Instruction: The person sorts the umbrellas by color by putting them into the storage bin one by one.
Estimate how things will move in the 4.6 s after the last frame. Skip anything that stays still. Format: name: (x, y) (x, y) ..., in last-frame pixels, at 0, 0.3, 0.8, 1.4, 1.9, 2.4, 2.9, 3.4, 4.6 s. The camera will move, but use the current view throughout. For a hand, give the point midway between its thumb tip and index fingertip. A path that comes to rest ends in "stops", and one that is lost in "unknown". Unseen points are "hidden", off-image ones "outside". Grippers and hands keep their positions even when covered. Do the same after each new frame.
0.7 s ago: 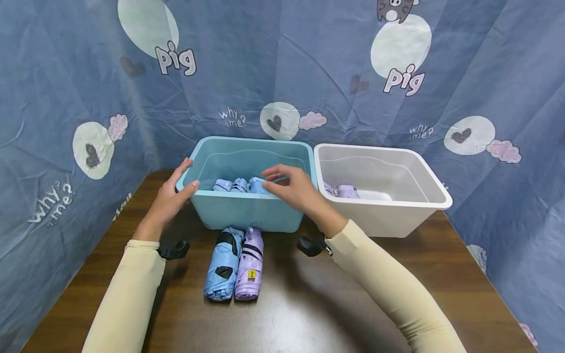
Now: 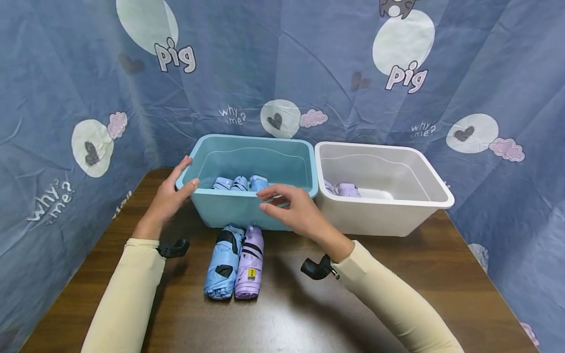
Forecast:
purple folded umbrella: (251, 263) (251, 263) (251, 263) (251, 263) (251, 263) (249, 262) (252, 263) (260, 262) (305, 254)
right hand: (251, 201) (248, 219) (246, 234) (243, 244) (239, 242) (237, 243) (242, 244) (249, 243) (289, 237)

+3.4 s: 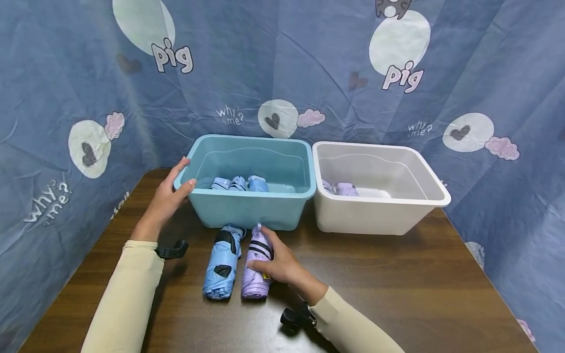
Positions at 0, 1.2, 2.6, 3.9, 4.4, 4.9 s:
purple folded umbrella: (259, 262) (303, 253) (364, 173) (384, 170) (383, 177) (383, 183)
right hand: (247, 243) (288, 236) (351, 165) (372, 163) (368, 173) (368, 183)

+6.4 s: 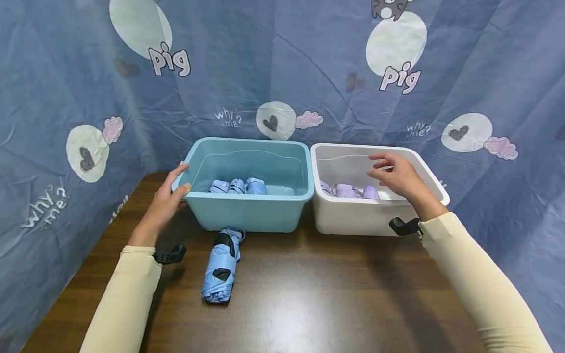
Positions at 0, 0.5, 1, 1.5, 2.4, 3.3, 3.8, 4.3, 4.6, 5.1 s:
right hand: (358, 165) (332, 172) (304, 190) (270, 213) (226, 244) (204, 249) (202, 254) (205, 257) (207, 259) (212, 258)

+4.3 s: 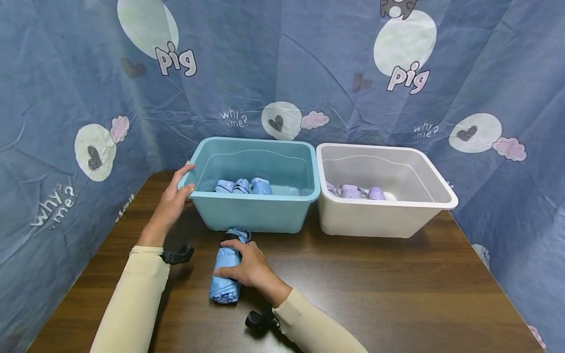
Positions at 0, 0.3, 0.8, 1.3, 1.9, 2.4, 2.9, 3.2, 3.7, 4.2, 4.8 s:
blue folded umbrella: (229, 266) (231, 268) (238, 266) (247, 258) (267, 231) (282, 190) (284, 161) (284, 153) (280, 168) (282, 175) (284, 185)
right hand: (211, 256) (212, 259) (218, 258) (227, 251) (245, 224) (261, 184) (266, 152) (267, 145) (262, 159) (265, 171) (274, 179)

